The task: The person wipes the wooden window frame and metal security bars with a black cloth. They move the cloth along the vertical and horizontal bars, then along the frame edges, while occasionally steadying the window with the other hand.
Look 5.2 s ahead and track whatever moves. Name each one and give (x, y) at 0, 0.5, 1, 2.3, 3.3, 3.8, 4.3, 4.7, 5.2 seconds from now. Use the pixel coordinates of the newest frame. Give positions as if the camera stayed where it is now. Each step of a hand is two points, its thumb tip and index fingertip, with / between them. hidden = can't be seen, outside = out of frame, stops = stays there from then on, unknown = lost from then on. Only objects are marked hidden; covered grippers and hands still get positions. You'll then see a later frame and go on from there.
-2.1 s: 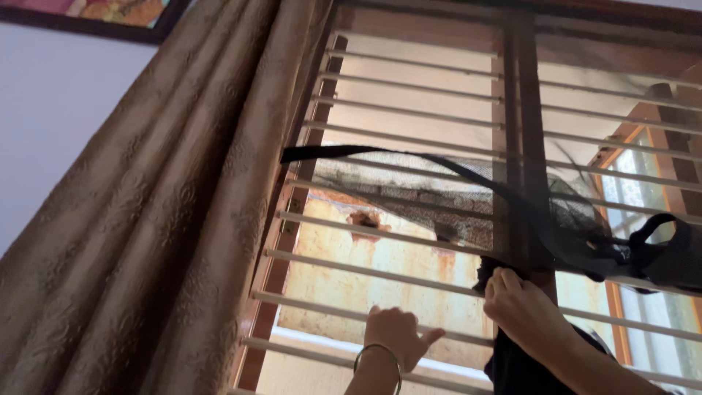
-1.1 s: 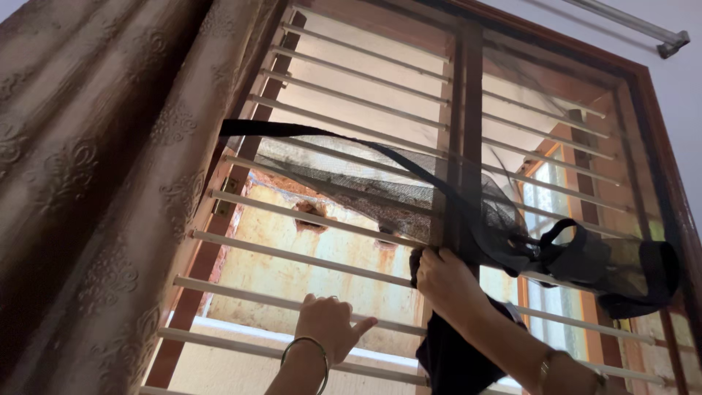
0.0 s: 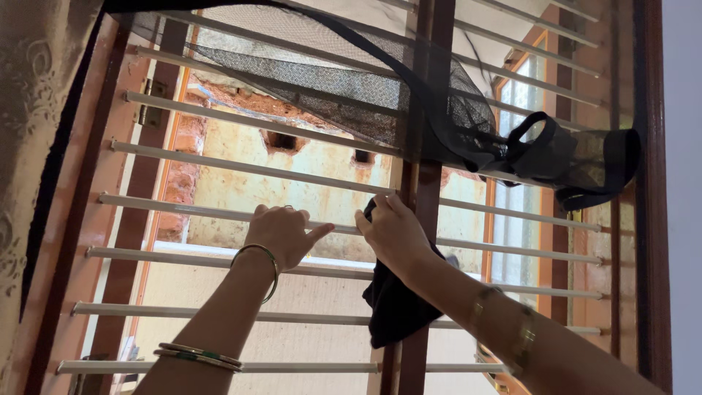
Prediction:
black cloth: (400, 291) (400, 305) (405, 307) (407, 356) outside outside outside outside outside
left hand: (333, 227)/(301, 234) (333, 229)/(300, 234) (334, 232)/(301, 240) (333, 236)/(299, 229) (283, 321)/(271, 273) (289, 334)/(271, 267) stops
right hand: (378, 232)/(369, 215) (379, 237)/(387, 240) (377, 249)/(392, 247) (373, 290)/(382, 270) (377, 336)/(383, 316) (374, 336)/(381, 323) outside/(384, 344) outside/(382, 372) outside/(371, 352)

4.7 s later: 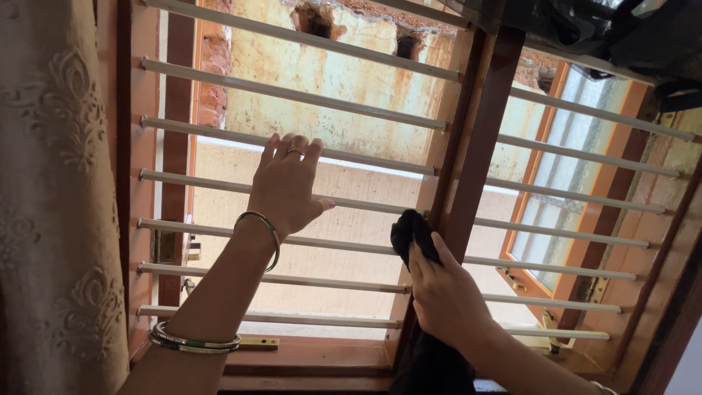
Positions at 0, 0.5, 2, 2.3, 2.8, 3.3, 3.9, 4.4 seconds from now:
black cloth: (430, 340) (429, 333) (436, 367) (443, 380) (417, 364) outside outside outside
left hand: (332, 206)/(316, 142) (334, 205)/(320, 145) (335, 289)/(328, 233) (332, 292)/(328, 234) (325, 290)/(331, 237) (335, 297)/(334, 236) (329, 301)/(333, 237) (318, 302)/(329, 236)
right hand: (418, 291)/(417, 248) (406, 278)/(408, 231) (397, 296)/(421, 283) (411, 318)/(415, 272) (387, 310)/(416, 277) (451, 352)/(437, 314) (395, 361)/(419, 317) (393, 353)/(418, 320)

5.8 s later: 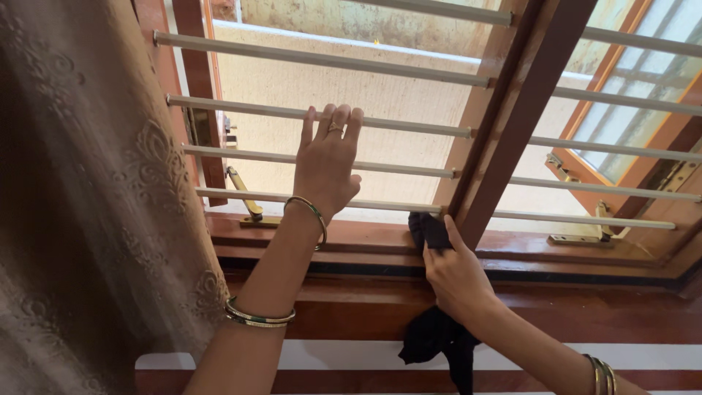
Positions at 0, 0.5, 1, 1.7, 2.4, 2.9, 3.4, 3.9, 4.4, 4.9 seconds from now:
black cloth: (439, 324) (438, 323) (414, 321) (414, 301) (462, 304) (459, 280) (645, 53) outside outside (588, 47)
left hand: (351, 174)/(357, 111) (353, 176)/(357, 110) (352, 167)/(352, 110) (348, 174)/(352, 117) (447, 318)/(430, 290) (476, 276)/(479, 261) outside outside outside outside
right hand: (439, 278)/(432, 239) (427, 255)/(426, 234) (414, 263)/(395, 236) (443, 244)/(435, 238) (491, 256)/(488, 257) (435, 307)/(481, 237) (628, 89)/(633, 58) outside outside (560, 42)/(551, 9)

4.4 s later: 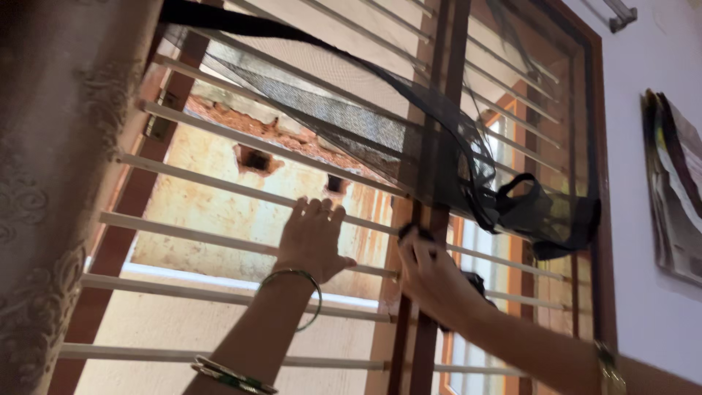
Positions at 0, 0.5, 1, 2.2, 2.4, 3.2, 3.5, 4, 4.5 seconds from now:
black cloth: (444, 274) (433, 336) (443, 341) (419, 355) outside outside outside outside outside
left hand: (353, 263)/(337, 205) (349, 267)/(332, 206) (348, 266)/(332, 207) outside/(302, 356) outside/(306, 355) outside/(307, 357) outside/(269, 393) outside outside
right hand: (423, 264)/(428, 248) (415, 332)/(402, 311) (421, 325)/(410, 302) (414, 365)/(396, 340) outside outside outside outside (7, 60)/outside

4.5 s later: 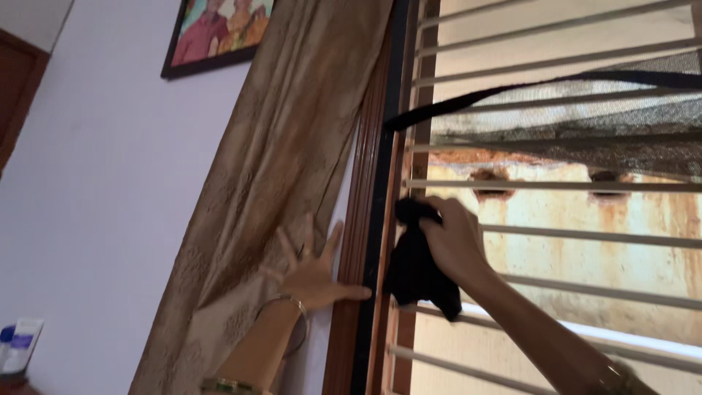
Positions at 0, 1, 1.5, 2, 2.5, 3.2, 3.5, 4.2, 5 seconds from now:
black cloth: (419, 263) (399, 201) (397, 292) outside (391, 359) outside outside outside (547, 390)
brown patterned curtain: (269, 203) (264, 166) (250, 214) (244, 275) (245, 314) outside outside outside (308, 164)
left hand: (371, 297)/(337, 222) (369, 282)/(337, 209) (369, 290)/(339, 210) (373, 296)/(348, 225) outside/(366, 322) outside/(368, 348) outside/(365, 362) outside/(372, 383) (404, 278)/(415, 266)
right hand: (422, 218)/(414, 196) (403, 156)/(408, 142) (403, 248)/(404, 236) outside/(386, 375) (393, 320)/(382, 299) outside outside outside (559, 354)/(563, 334)

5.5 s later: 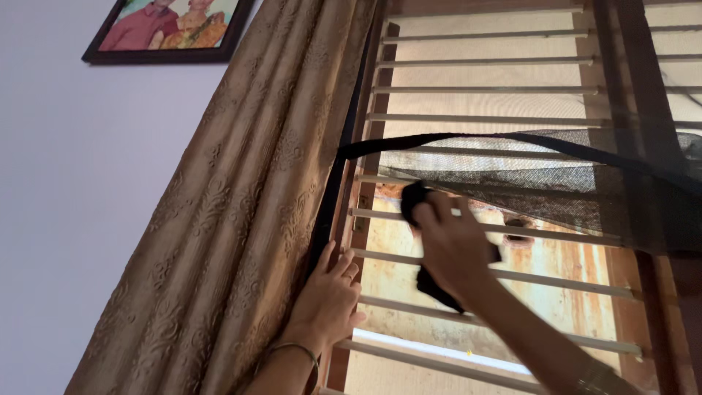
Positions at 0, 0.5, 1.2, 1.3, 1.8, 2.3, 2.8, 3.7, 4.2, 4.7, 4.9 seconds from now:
black cloth: (437, 247) (393, 256) (377, 251) (375, 249) (599, 290) (597, 284) (423, 248) (405, 270) (558, 302) (417, 281) (411, 286)
left hand: (365, 316)/(341, 298) (336, 294)/(363, 245) (347, 291)/(350, 258) (351, 289)/(353, 258) (343, 290)/(359, 244) (354, 290)/(367, 239) (348, 283)/(370, 217) (348, 292)/(365, 221) (356, 301)/(362, 240) (358, 294)/(359, 243) (362, 301)/(361, 240)
right hand: (432, 227)/(424, 216) (383, 227)/(379, 206) (357, 229)/(361, 192) (359, 231)/(365, 197) (580, 256)/(584, 248) (566, 248)/(581, 220) (418, 249)/(407, 231) (353, 262)/(355, 236) (546, 289)/(566, 269) (370, 284)/(376, 243) (387, 279)/(395, 252)

